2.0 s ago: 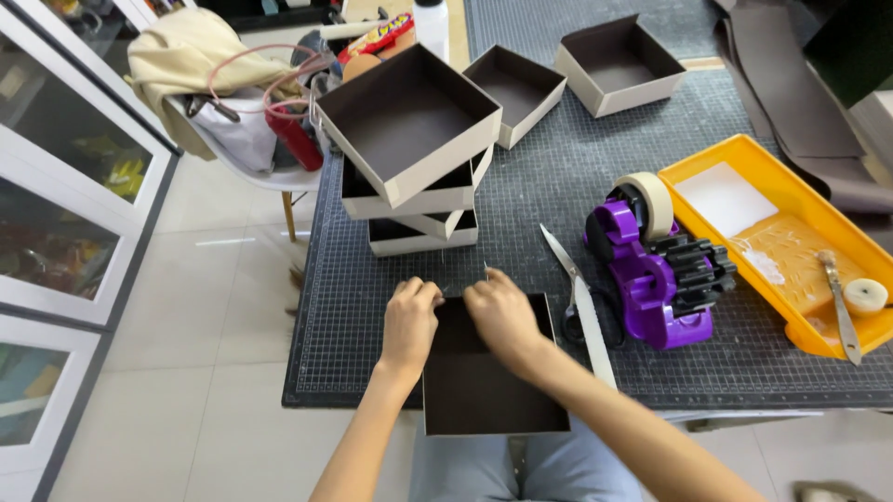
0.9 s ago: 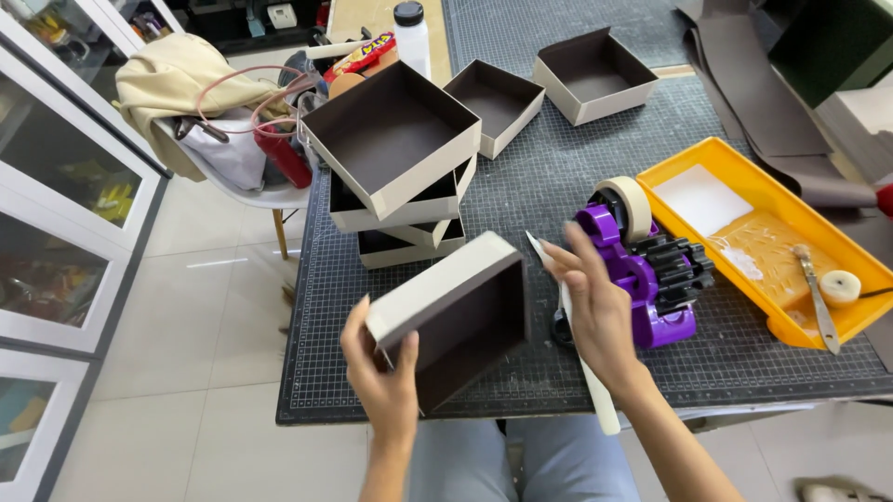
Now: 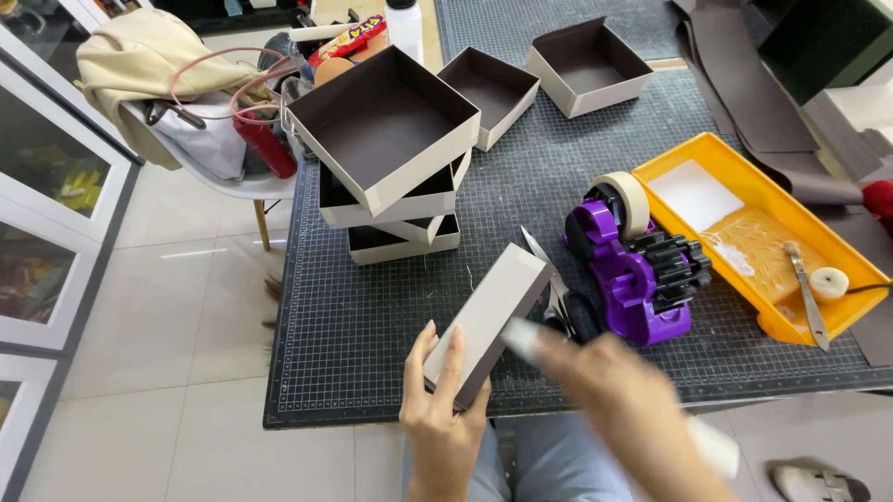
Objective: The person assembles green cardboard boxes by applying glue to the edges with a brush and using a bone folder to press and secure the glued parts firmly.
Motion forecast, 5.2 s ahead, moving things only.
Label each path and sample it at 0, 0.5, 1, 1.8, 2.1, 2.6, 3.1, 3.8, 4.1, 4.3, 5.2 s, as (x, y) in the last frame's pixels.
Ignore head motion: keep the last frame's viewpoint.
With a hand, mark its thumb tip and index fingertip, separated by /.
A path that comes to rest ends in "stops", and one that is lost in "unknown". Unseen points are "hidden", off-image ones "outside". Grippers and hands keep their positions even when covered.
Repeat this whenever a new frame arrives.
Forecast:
shallow cardboard box with dark lining: (486, 321) (485, 322) (490, 324) (489, 323) (487, 318) (485, 326) (480, 326) (488, 331) (452, 336) (435, 344) (443, 338)
white bone folder: (614, 390) (626, 361) (667, 341) (588, 409) (588, 425) (597, 427) (607, 400) (618, 382) (559, 329) (506, 314) (506, 314)
black-handled scissors: (557, 284) (557, 284) (557, 284) (557, 284) (557, 284) (557, 284) (557, 284) (557, 284) (557, 284) (557, 284) (567, 353)
left hand: (478, 368)/(456, 333) (479, 366)/(456, 334) (478, 369)/(461, 336) (484, 370)/(456, 337) (483, 368)/(453, 334) (482, 387)/(430, 336) (481, 377)/(424, 336) (482, 378)/(434, 338) (418, 358)/(385, 327) (388, 367)/(375, 325) (438, 373)/(418, 336)
right hand: (572, 387)/(528, 340) (576, 337)/(563, 302) (609, 311)/(600, 274) (531, 403)/(499, 370) (547, 410)/(498, 392) (553, 420)/(490, 371) (538, 371)/(517, 333) (555, 356)/(518, 318) (551, 331)/(543, 296) (542, 327)/(524, 296) (570, 428)/(563, 360)

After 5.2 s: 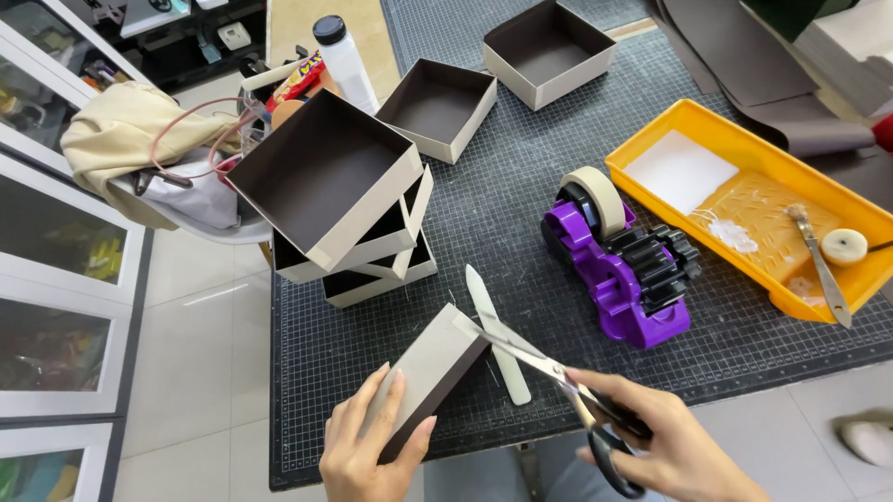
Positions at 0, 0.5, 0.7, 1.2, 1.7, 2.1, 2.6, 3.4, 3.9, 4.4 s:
shallow cardboard box with dark lining: (430, 376) (433, 376) (434, 376) (434, 377) (432, 375) (420, 374) outside (430, 411) (408, 369) (410, 368)
white bone folder: (498, 337) (498, 337) (498, 337) (498, 337) (498, 337) (498, 337) (498, 337) (498, 337) (497, 344) (474, 425)
black-handled scissors: (561, 374) (577, 378) (580, 376) (578, 369) (592, 351) (552, 380) outside (541, 365) (537, 398) (537, 398)
left hand: (431, 413)/(402, 381) (437, 412)/(407, 381) (437, 413)/(408, 383) (435, 413)/(407, 381) (430, 412)/(400, 377) (394, 442)/(349, 382) outside/(437, 421) (359, 455)/(340, 360) (422, 435)/(383, 408) (432, 424)/(396, 409)
right hand: (578, 452)/(562, 378) (634, 455)/(594, 384) (637, 444)/(599, 385) (630, 434)/(592, 379) (612, 430)/(599, 353) (623, 433)/(598, 348) (643, 473)/(580, 408) (622, 372)/(599, 329) (495, 346)/(509, 296) (525, 416)/(488, 388)

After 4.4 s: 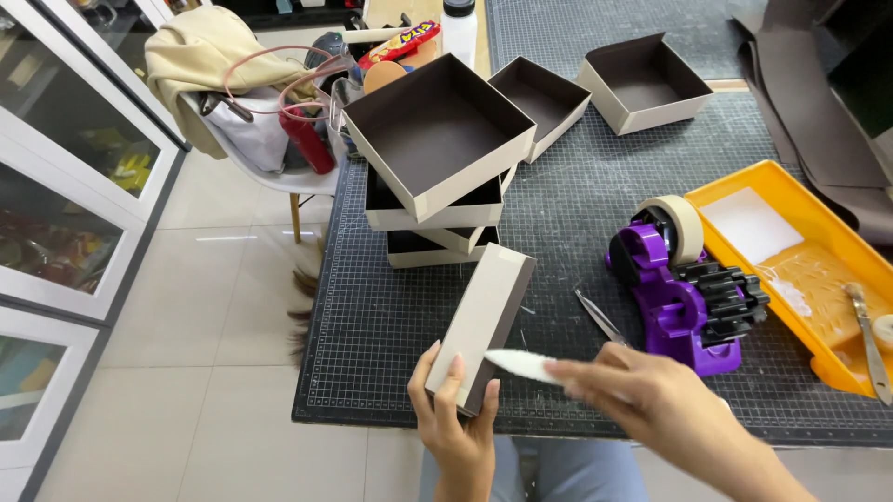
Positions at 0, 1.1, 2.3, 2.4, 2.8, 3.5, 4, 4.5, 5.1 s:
white bone folder: (579, 376) (589, 281) (551, 286) (571, 287) (587, 277) (635, 320) (602, 400) (600, 427) (629, 354)
left hand: (494, 384)/(461, 362) (497, 380)/(468, 363) (498, 383)/(470, 361) (495, 381)/(469, 359) (498, 379)/(472, 359) (501, 380)/(471, 360) (497, 385)/(459, 355) (467, 373)/(451, 353) (465, 376)/(446, 358)
right hand: (579, 399)/(547, 366) (573, 286)/(559, 256) (545, 279)/(544, 244) (562, 287)/(567, 246) (569, 277)/(546, 253) (604, 311)/(580, 279) (578, 406)/(548, 371) (572, 429)/(540, 392) (597, 345)/(564, 324)

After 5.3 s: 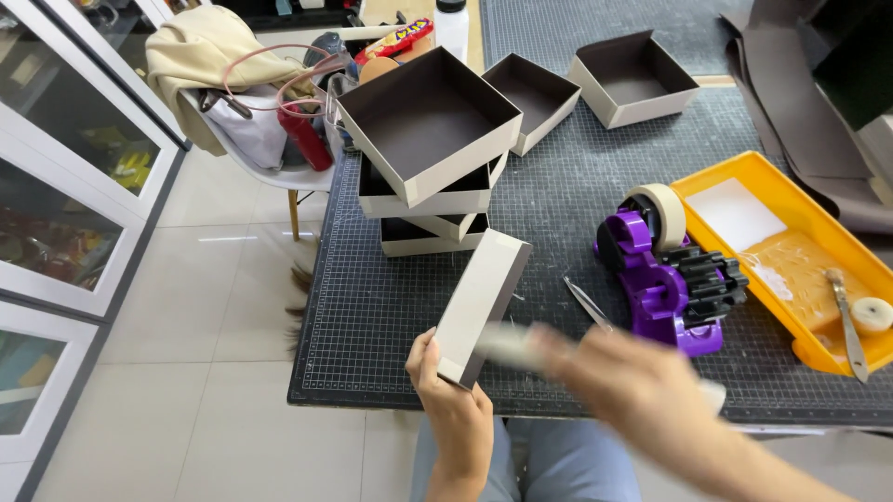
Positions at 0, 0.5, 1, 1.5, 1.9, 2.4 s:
shallow cardboard box with dark lining: (481, 307) (483, 309) (484, 306) (478, 308) (480, 372) (466, 373)
white bone folder: (597, 370) (609, 306) (596, 307) (588, 332) (574, 295) (533, 331)
left hand: (451, 371)/(435, 347) (456, 369)/(434, 348) (455, 366)/(436, 345) (451, 369)/(431, 347) (405, 373)/(378, 347) (416, 398)/(387, 355)
right hand: (563, 366)/(515, 348) (568, 303)/(520, 279) (570, 309)/(551, 270) (553, 329)/(542, 292) (568, 298)/(560, 269) (519, 326)/(496, 301)

